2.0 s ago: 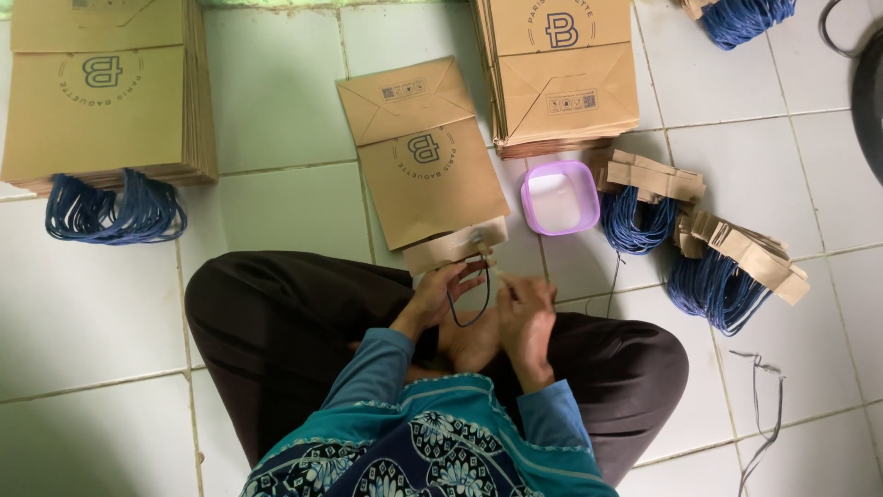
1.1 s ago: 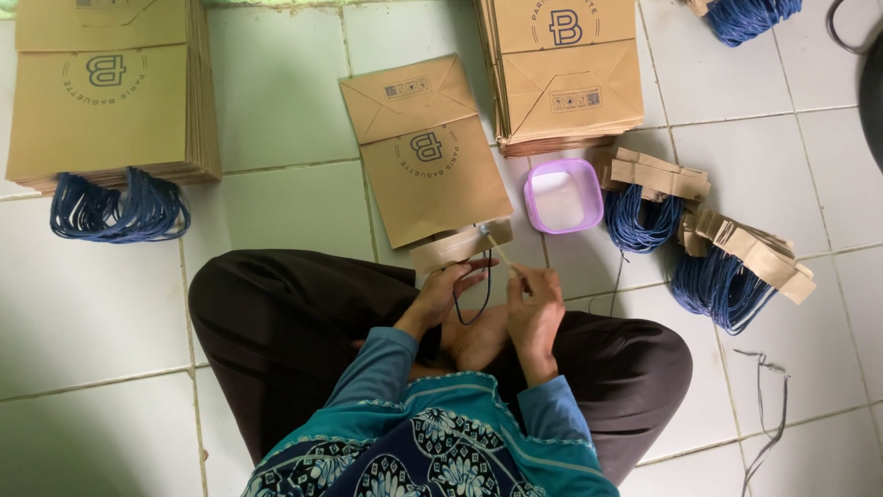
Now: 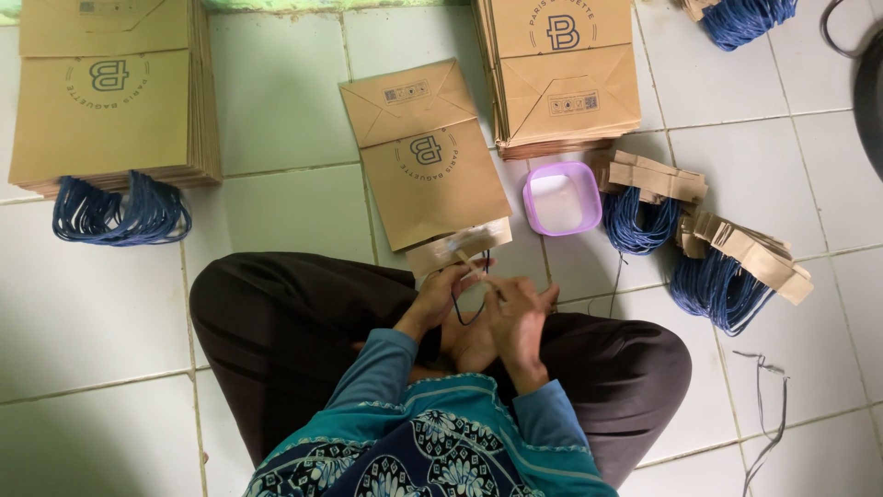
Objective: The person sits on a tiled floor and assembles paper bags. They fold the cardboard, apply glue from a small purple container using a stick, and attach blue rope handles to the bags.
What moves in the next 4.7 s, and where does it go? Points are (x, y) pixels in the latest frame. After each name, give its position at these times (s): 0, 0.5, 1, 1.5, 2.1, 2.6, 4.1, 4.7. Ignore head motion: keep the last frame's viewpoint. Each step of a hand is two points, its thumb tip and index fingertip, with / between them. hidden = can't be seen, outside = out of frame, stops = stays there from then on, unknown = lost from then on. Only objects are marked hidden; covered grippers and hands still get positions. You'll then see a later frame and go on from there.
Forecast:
wooden glue applicator stick: (479, 272) (468, 277) (482, 272) (517, 255) (516, 256) (481, 265) (509, 264) (513, 263)
right hand: (486, 283)/(487, 272) (478, 292)/(486, 279) (497, 280)/(498, 278) (526, 279)/(525, 269) (525, 279)/(524, 269) (493, 280)/(494, 271) (518, 283)/(517, 276) (525, 284)/(521, 275)

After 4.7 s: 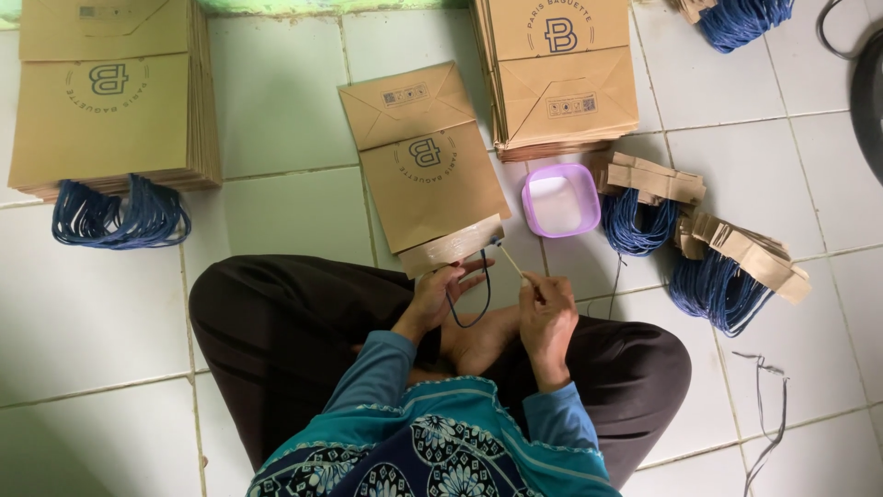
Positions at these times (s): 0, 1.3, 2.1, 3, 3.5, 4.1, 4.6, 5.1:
wooden glue applicator stick: (513, 264) (514, 256) (474, 275) (512, 259) (496, 258) (498, 264) (465, 277) (463, 280)
left hand: (464, 271)/(472, 242) (466, 272)/(478, 249) (469, 281)/(474, 252) (467, 279)/(479, 251) (475, 272)/(484, 268) (471, 273)/(481, 257) stops
right hand: (525, 284)/(522, 275) (523, 275)/(521, 267) (497, 287)/(495, 279) (523, 283)/(521, 274) (510, 280)/(507, 270) (511, 285)/(508, 276) (487, 290)/(486, 282) (481, 294)/(481, 281)

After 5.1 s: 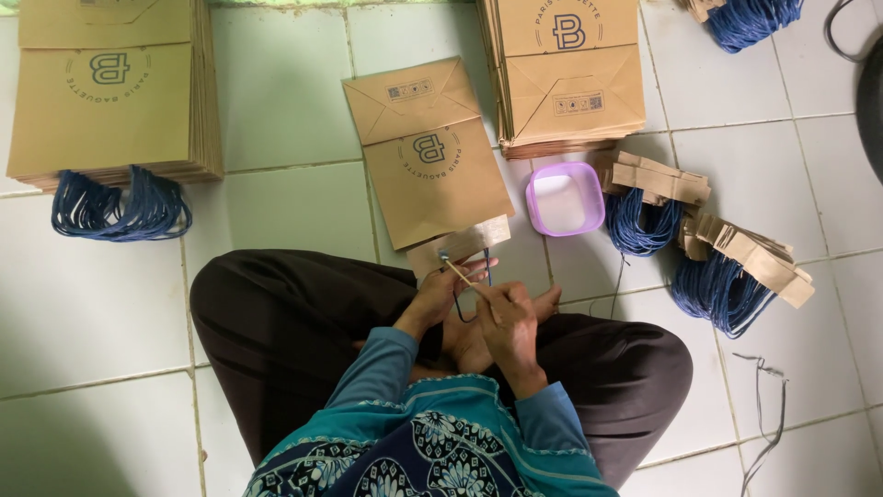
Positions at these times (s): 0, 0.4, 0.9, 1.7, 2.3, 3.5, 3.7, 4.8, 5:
wooden glue applicator stick: (465, 277) (499, 262) (467, 276) (567, 223) (569, 224) (457, 275) (467, 271) (465, 268) (451, 269)
right hand: (482, 292)/(483, 279) (513, 280)/(513, 273) (487, 290)/(483, 281) (574, 230)/(574, 227) (578, 233)/(576, 231) (479, 292)/(479, 286) (485, 285)/(485, 277) (474, 285)/(472, 276) (460, 285)/(459, 277)

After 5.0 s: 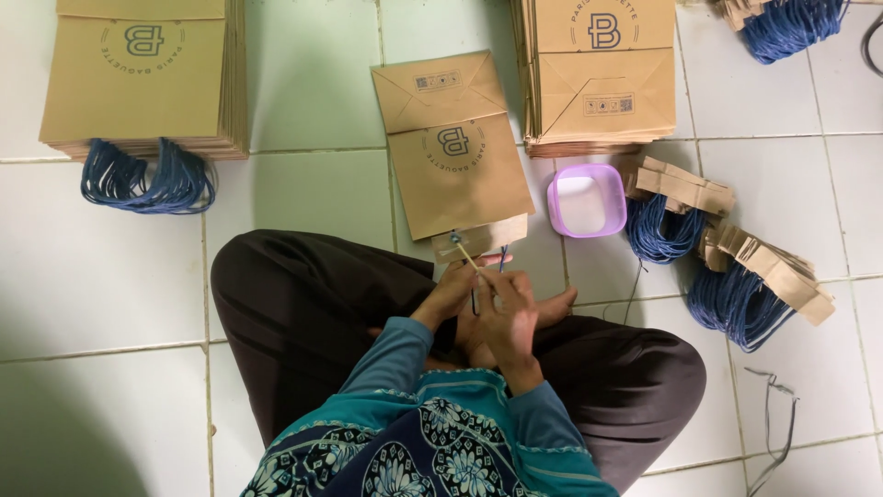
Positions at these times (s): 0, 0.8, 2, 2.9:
wooden glue applicator stick: (472, 262) (459, 273) (467, 273) (497, 256)
right hand: (480, 278)/(480, 271) (474, 287)/(470, 279) (484, 288)/(479, 280) (508, 276)/(508, 270)

